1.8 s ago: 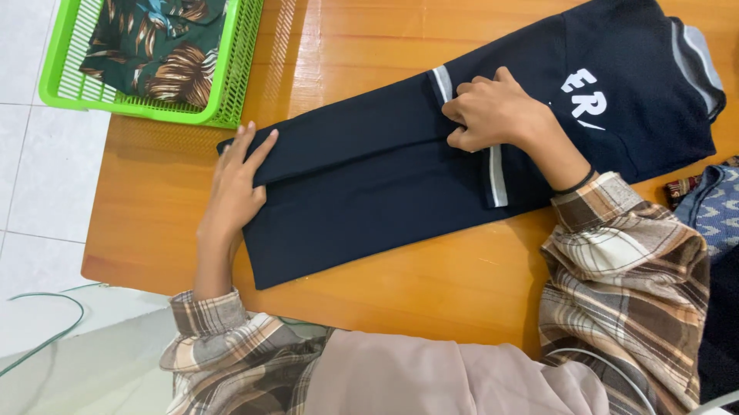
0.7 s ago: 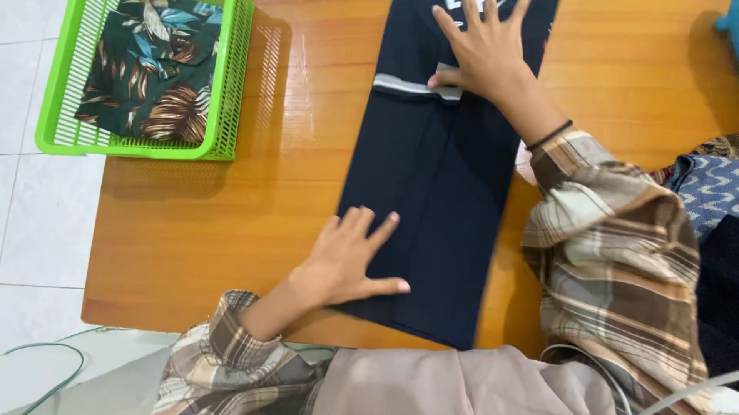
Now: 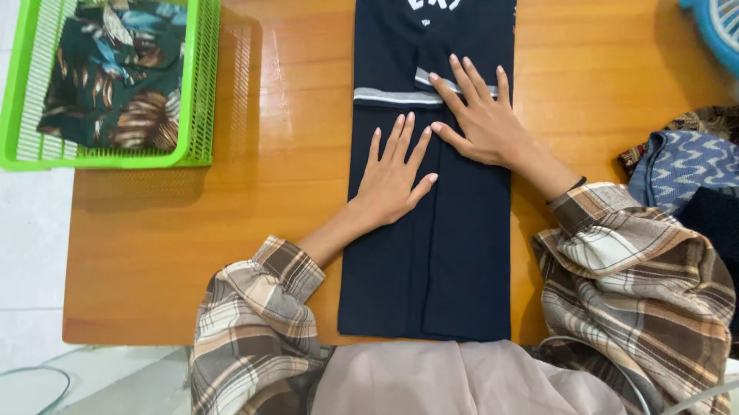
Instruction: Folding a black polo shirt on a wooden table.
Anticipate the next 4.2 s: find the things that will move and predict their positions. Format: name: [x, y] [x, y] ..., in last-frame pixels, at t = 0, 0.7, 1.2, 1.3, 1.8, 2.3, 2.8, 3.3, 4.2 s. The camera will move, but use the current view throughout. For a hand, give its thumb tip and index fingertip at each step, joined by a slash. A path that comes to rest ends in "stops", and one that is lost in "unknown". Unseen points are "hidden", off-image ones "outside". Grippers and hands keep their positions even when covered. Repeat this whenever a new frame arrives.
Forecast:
black polo shirt with grey collar: [432, 129] [434, 148] [431, 155] [430, 154] [426, 137] [423, 118] [426, 128] stops
left hand: [434, 177]/[427, 128] [348, 29]/[343, 33] outside [366, 3]/outside [403, 84]/[381, 42] [409, 152]/[402, 106] [412, 197]/[411, 192] [404, 247]/[421, 249] [338, 266]/[372, 241]
right hand: [435, 126]/[435, 75] [434, 156]/[431, 106] [429, 159]/[423, 108] [429, 160]/[423, 109] [424, 130]/[416, 83] [433, 161]/[430, 113] [446, 324]/[430, 275] [441, 313]/[449, 292] [533, 278]/[475, 246]

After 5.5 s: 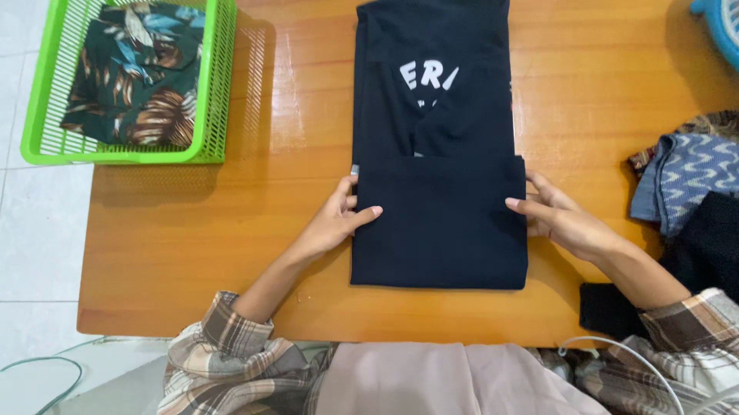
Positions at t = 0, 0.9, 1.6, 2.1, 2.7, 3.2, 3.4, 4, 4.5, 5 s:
left hand: [378, 209]/[367, 176] [353, 267]/[344, 233] [372, 31]/[363, 19] [363, 25]/[346, 52] [366, 22]/[343, 10] [368, 15]/[362, 32] outside/[358, 14] [458, 101]/[430, 91] [444, 123]/[430, 102] [430, 121]/[426, 85]
right hand: [512, 201]/[510, 169] [532, 257]/[536, 204] [429, 52]/[431, 53] [422, 113]/[431, 113] [417, 108]/[432, 104] [422, 100]/[433, 103] [419, 93]/[430, 97] [519, 23]/[534, 16] [498, 25]/[508, 27] [507, 13]/[515, 23]

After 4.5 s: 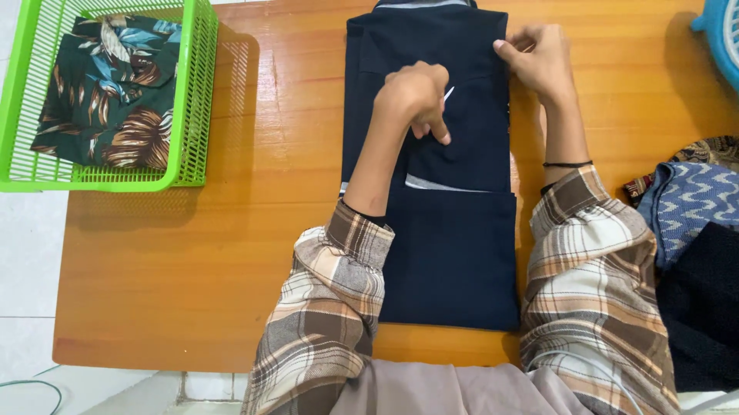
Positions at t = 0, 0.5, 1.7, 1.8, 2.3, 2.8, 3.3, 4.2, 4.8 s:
black polo shirt with grey collar: [432, 164] [432, 165] [428, 158] [429, 158] [427, 156] [426, 155] [433, 135] [443, 191] [439, 192]
left hand: [443, 141]/[429, 120] [429, 139]/[425, 102] [419, 129]/[417, 105] [445, 136]/[436, 96] [437, 168]/[432, 118] [377, 29]/[344, 29] outside [367, 243]/[384, 218] [352, 233]/[381, 207]
right hand: [497, 45]/[507, 47] [506, 33]/[514, 43] [509, 18]/outside [519, 9]/outside outside/[565, 7] [478, 43]/[503, 32] outside [515, 254]/[477, 224] [505, 254]/[469, 223]

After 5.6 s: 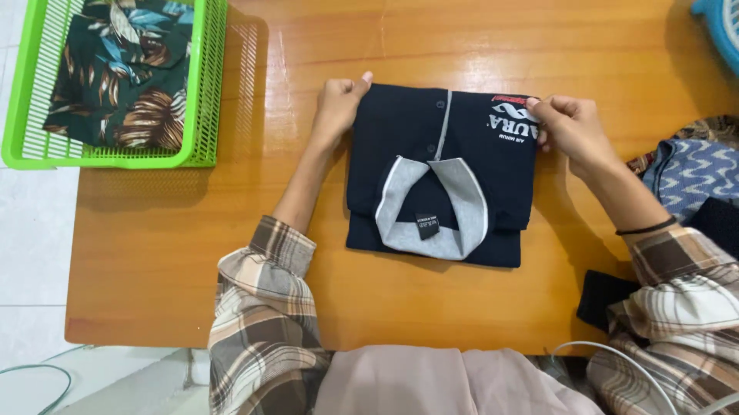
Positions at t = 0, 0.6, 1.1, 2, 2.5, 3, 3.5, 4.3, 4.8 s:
black polo shirt with grey collar: [441, 175] [440, 169] [438, 157] [446, 194] [449, 191] [446, 188] [432, 173] [420, 187] [420, 187]
left hand: [369, 74]/[352, 107] [405, 83]/[389, 99] [432, 103]/[444, 82] [384, 123]/[382, 118] [433, 106]/[419, 110] [419, 87]/[407, 82] [431, 166]/[418, 119] [425, 207]/[424, 177] [424, 209]/[425, 179]
right hand: [531, 103]/[533, 121] [525, 77]/[520, 90] [436, 258]/[433, 225] [520, 150]/[535, 144] [523, 163]/[534, 155] [504, 170]/[525, 132] [441, 207]/[459, 132] [429, 229]/[432, 179] [429, 231]/[431, 182]

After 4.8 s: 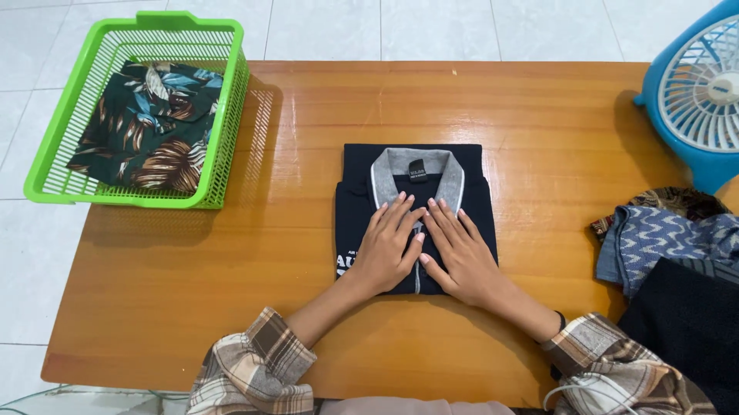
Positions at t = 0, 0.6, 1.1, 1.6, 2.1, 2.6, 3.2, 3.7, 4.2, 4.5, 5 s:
left hand: [419, 236]/[421, 209] [416, 263]/[402, 212] [409, 260]/[393, 209] [408, 260]/[393, 209] [408, 260]/[394, 209] [416, 271]/[414, 219] [416, 269]/[413, 220] [414, 267]/[418, 222] [413, 266]/[420, 225] [413, 267]/[414, 221] [413, 267]/[412, 222]
right hand: [422, 256]/[426, 211] [413, 288]/[420, 220] [410, 288]/[414, 223] [410, 285]/[415, 222] [410, 286]/[415, 222] [411, 282]/[426, 218] [412, 282]/[422, 219] [411, 281]/[423, 218] [412, 282]/[422, 217] [410, 281]/[417, 218] [411, 282]/[415, 220]

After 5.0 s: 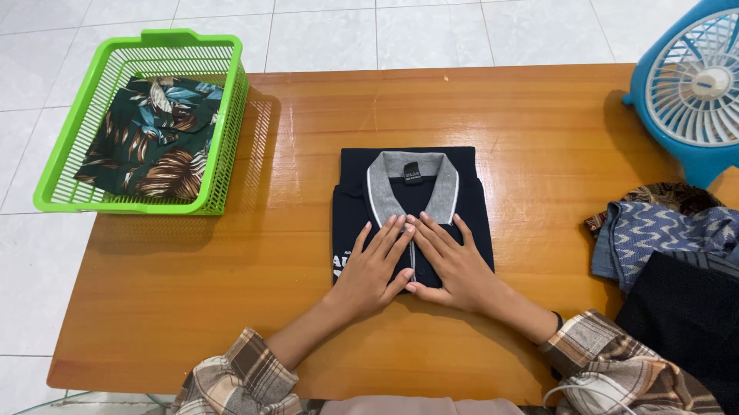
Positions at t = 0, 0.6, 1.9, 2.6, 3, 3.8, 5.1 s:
black polo shirt with grey collar: [411, 219] [411, 219] [411, 219] [411, 219] [411, 215] [417, 201] [415, 193]
left hand: [410, 271]/[409, 227] [409, 271]/[404, 226] [405, 272]/[392, 218] [348, 172]/[326, 155] [354, 137]/[343, 149] [350, 141]/[343, 157] [346, 137]/[344, 163]
right hand: [408, 286]/[412, 224] [408, 286]/[411, 225] [412, 288]/[422, 220] [484, 183]/[483, 167] [471, 150]/[483, 160] [485, 146]/[487, 160] [482, 188]/[492, 179]

